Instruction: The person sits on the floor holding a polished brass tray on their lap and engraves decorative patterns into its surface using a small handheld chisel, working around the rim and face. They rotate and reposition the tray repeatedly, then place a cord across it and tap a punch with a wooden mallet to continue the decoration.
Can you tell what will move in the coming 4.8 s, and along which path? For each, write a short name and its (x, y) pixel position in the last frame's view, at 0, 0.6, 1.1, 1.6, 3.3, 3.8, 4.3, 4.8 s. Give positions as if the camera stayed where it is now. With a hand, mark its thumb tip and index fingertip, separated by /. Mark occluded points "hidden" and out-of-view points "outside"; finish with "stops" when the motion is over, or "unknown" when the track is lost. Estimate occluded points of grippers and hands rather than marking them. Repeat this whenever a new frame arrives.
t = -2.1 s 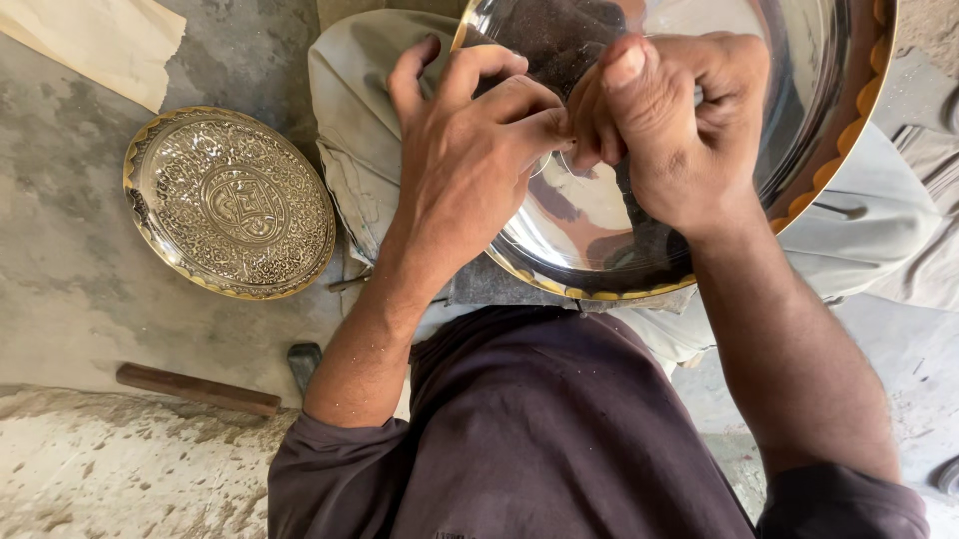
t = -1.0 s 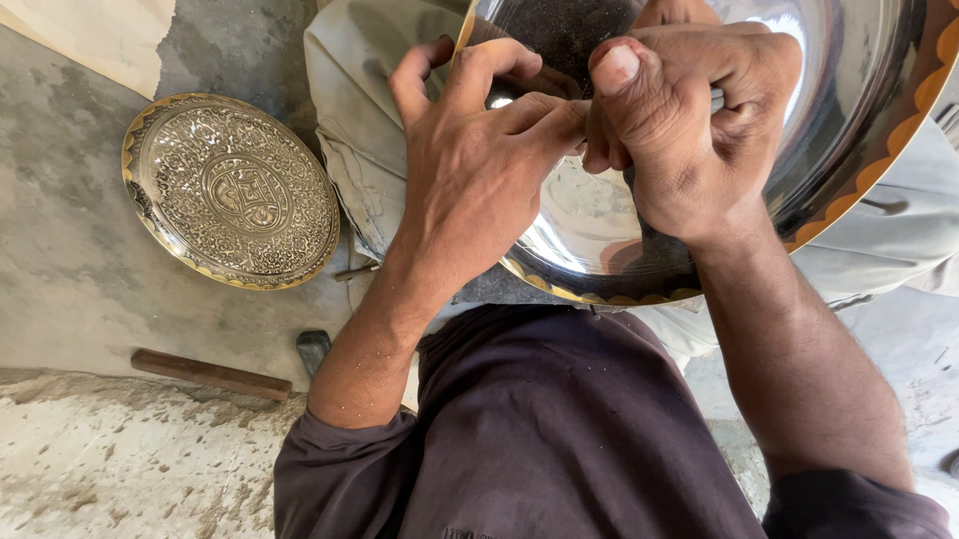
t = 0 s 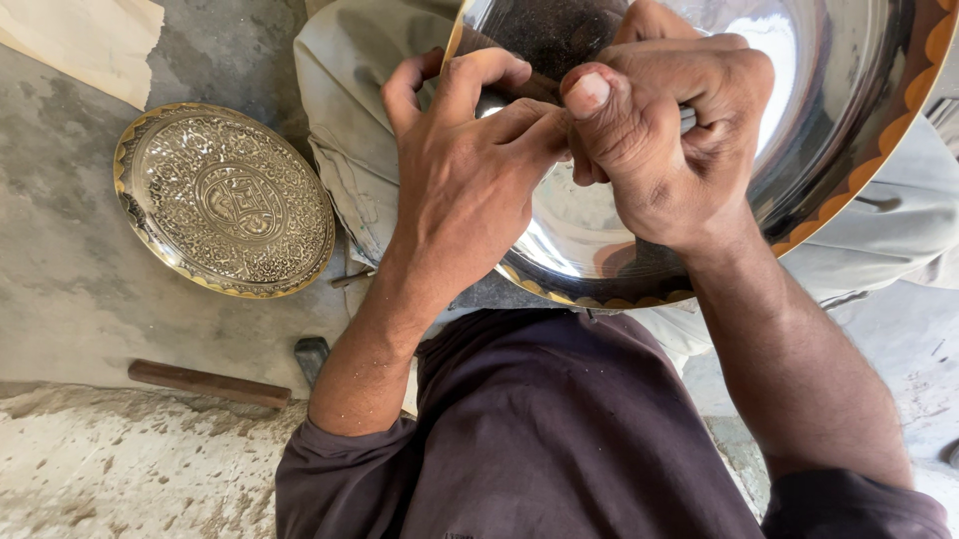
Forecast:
polished metal tray with scalloped brass rim: (697, 87) (686, 113) (507, 317) (482, 118) hidden (603, 142) (605, 129) (653, 102)
dark metal divider compass: (671, 120) (700, 143) (544, 377) (483, 244) (630, 239) (612, 209) (662, 192) (637, 203)
left hand: (555, 122)/(583, 121) (513, 130)/(527, 94) (201, 379)/(132, 299) (256, 126)/(182, 25) unknown
right hand: (573, 77)/(562, 105) (737, 76)/(657, 111) (518, 423)/(584, 351) (460, 294)/(440, 228) (663, 286)/(589, 255) (596, 260)/(577, 214) (621, 244)/(620, 209) (572, 190)/(579, 236)

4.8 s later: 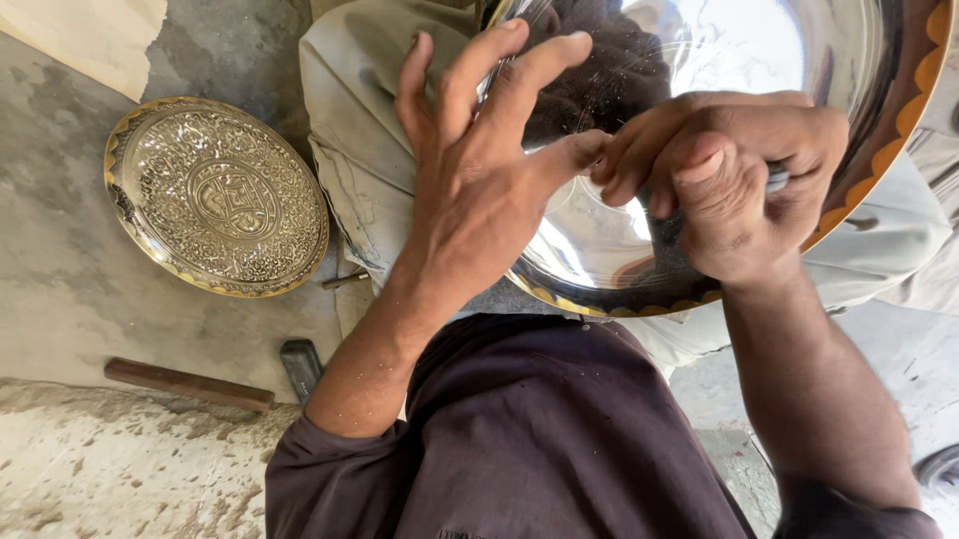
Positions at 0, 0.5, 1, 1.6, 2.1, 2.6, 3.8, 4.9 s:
polished metal tray with scalloped brass rim: (707, 102) (704, 95) (701, 94) (691, 97) (680, 96) (695, 108) (693, 98) (683, 108)
dark metal divider compass: (727, 172) (725, 120) (714, 115) (743, 173) (649, 89) (672, 149) (665, 165) (636, 137)
left hand: (596, 159)/(599, 152) (586, 139)/(593, 133) (572, 137)/(588, 124) (468, 103)/(481, 47) (489, 170)/(451, 113) outside (505, 147)/(484, 79) (564, 23)/(582, 9)
right hand: (697, 156)/(659, 203) (679, 84)/(647, 144) (654, 70)/(626, 110) (735, 163)/(744, 133) (667, 132)/(672, 168) (664, 196)/(670, 163) (649, 208)/(630, 166) (636, 160)/(645, 128)

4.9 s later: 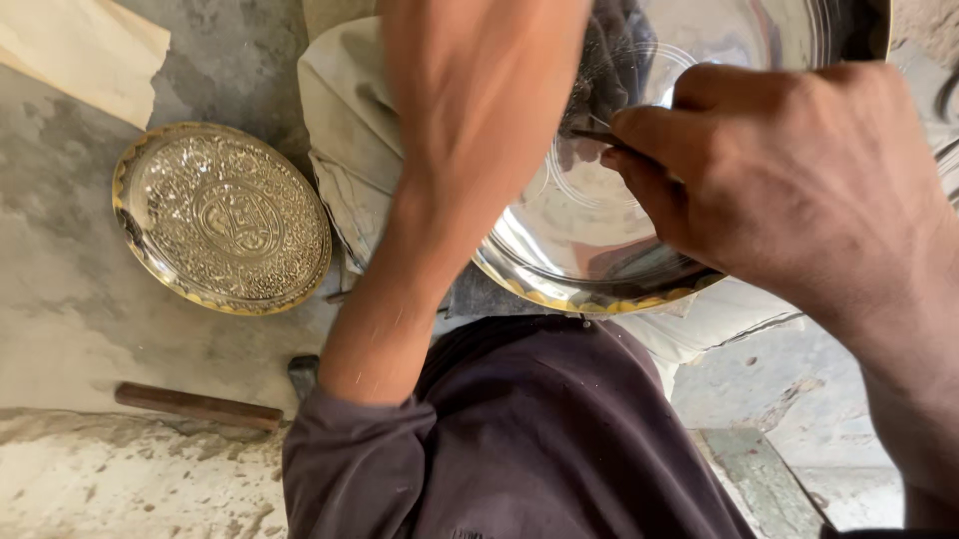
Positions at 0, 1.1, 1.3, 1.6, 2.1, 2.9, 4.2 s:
polished metal tray with scalloped brass rim: (674, 112) (670, 103) (673, 103) (677, 108) (675, 127) (676, 130) (653, 149)
dark metal divider compass: (629, 144) (644, 127) (652, 131) (670, 130) (647, 152) (678, 150) (701, 189)
left hand: (549, 34)/(566, 19) (462, 123)/(477, 59) (471, 110)/(490, 59) (590, 123)/(609, 108) (581, 144)/(567, 161) (580, 148)/(574, 158) (467, 206)/(434, 163)
right hand: (630, 166)/(638, 134) (743, 44)/(675, 134) (756, 46)/(675, 130) (739, 100)/(662, 154) (650, 79)/(626, 150) (634, 99)/(626, 162) (695, 185)/(715, 159)

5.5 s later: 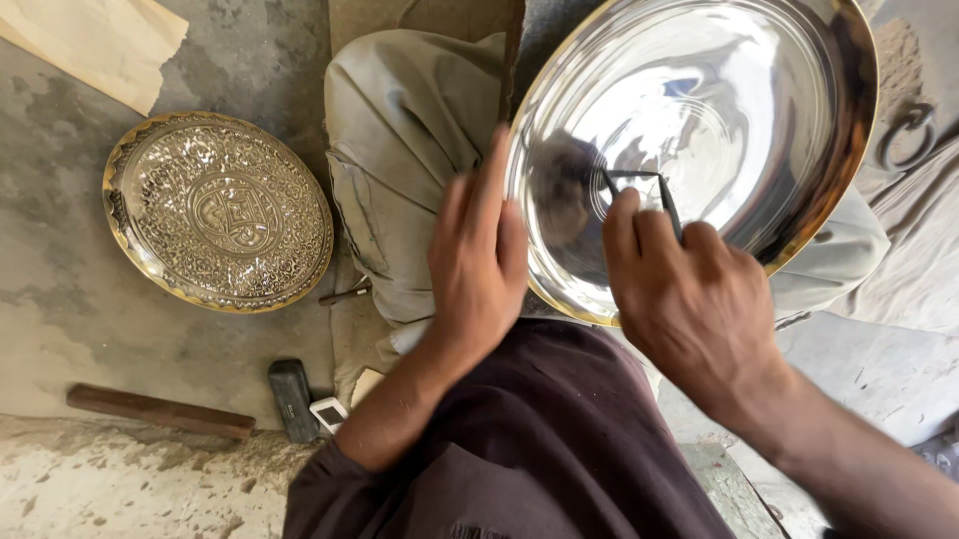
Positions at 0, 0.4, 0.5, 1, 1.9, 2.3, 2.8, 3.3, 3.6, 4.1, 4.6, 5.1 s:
polished metal tray with scalloped brass rim: (689, 150) (679, 151) (682, 153) (674, 146) (682, 131) (682, 118) (683, 118) (683, 117) (684, 116) (681, 120) (684, 121) (676, 128)
dark metal divider compass: (659, 213) (654, 186) (657, 194) (677, 211) (651, 164) (656, 118) (647, 112) (646, 111) (644, 111) (638, 116) (635, 116) (622, 125)
left hand: (516, 195)/(503, 129) (551, 66)/(563, 29) (529, 121)/(523, 77) (509, 178)/(478, 123) (507, 132)/(494, 76) (547, 29)/outside (550, 33)/outside (552, 35)/outside (551, 37)/outside (552, 46)/(557, 6) (552, 50)/(558, 13) (549, 52)/(553, 26)
right hand: (644, 237)/(635, 200) (657, 239)/(660, 212) (635, 228)/(656, 210) (656, 232)/(656, 196) (668, 197)/(669, 172) (659, 113)/(682, 130) (654, 105)/(672, 106) (653, 104)/(673, 107) (655, 105)/(671, 106) (644, 107)/(664, 111) (641, 108)/(661, 109) (628, 108)/(654, 116)

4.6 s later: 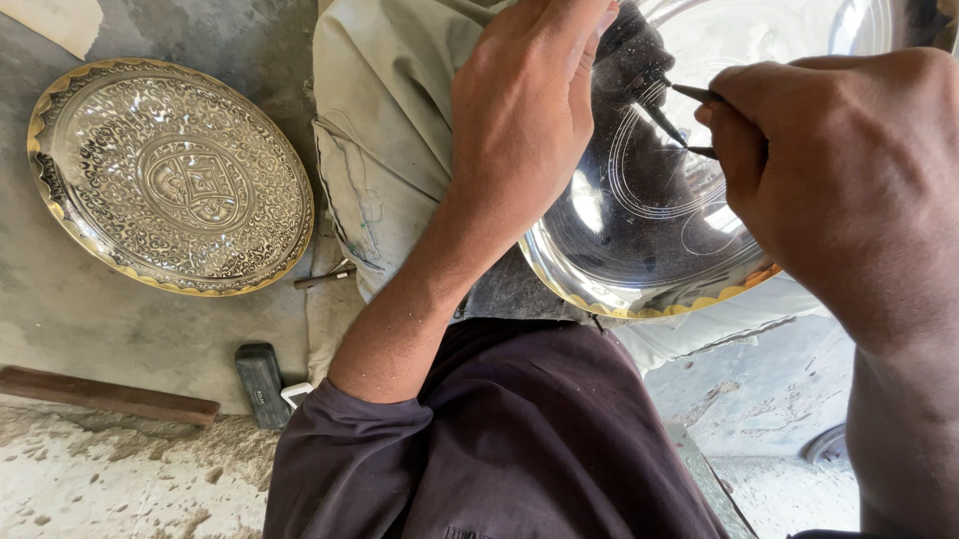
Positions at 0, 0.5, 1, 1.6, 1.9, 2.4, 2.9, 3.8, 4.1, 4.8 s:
polished metal tray with scalloped brass rim: (727, 120) (718, 127) (730, 122) (731, 121) (718, 123) (716, 117) (718, 114) (714, 138) stops
dark metal divider compass: (709, 117) (699, 121) (671, 153) (674, 156) (740, 201) (890, 300) (703, 347) stops
left hand: (603, 25)/outside (603, 27)/outside (549, 96)/(547, 39) (537, 148)/(522, 87) outside (363, 191)/(353, 160) (609, 54)/(567, 35) (476, 197)/(470, 141) (290, 333)/(269, 296) (338, 265)/(324, 233)
right hand: (705, 105)/(722, 107) (692, 104)/(716, 116) (647, 198)/(677, 202) (651, 203)/(670, 188) (712, 245)/(702, 224) (881, 324)/(909, 302) (717, 342)/(734, 336) (785, 262)/(800, 229) unknown

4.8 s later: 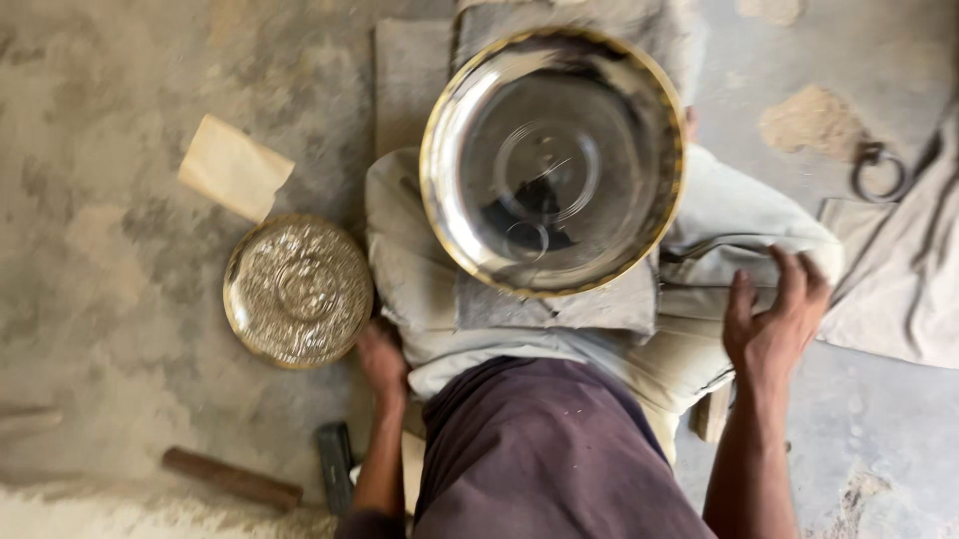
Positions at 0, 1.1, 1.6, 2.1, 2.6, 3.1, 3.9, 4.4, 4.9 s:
polished metal tray with scalloped brass rim: (553, 162) (584, 172) (565, 207) (520, 222) (548, 239) (565, 232) (581, 239) (627, 232) (622, 249)
small engraving chisel: hidden (734, 274) (694, 270) (704, 262) (701, 266) (695, 263) (695, 270) (736, 249) (737, 253)
left hand: (380, 313)/(371, 293) (464, 237)/(448, 225) (488, 309)/(455, 269) (465, 347)/(473, 334) (511, 355)/(532, 345) (534, 342)/(549, 327) (529, 336)/(537, 329) (561, 320)/(555, 290) (563, 355)/(565, 331)
right hand: (743, 280)/(771, 258) (716, 253)/(716, 240) (676, 254)/(677, 245) (682, 247)/(680, 240) (687, 250)/(697, 250) (676, 243)/(689, 246) (677, 259)/(683, 257) (719, 238)/(721, 243) (724, 241)/(732, 246)

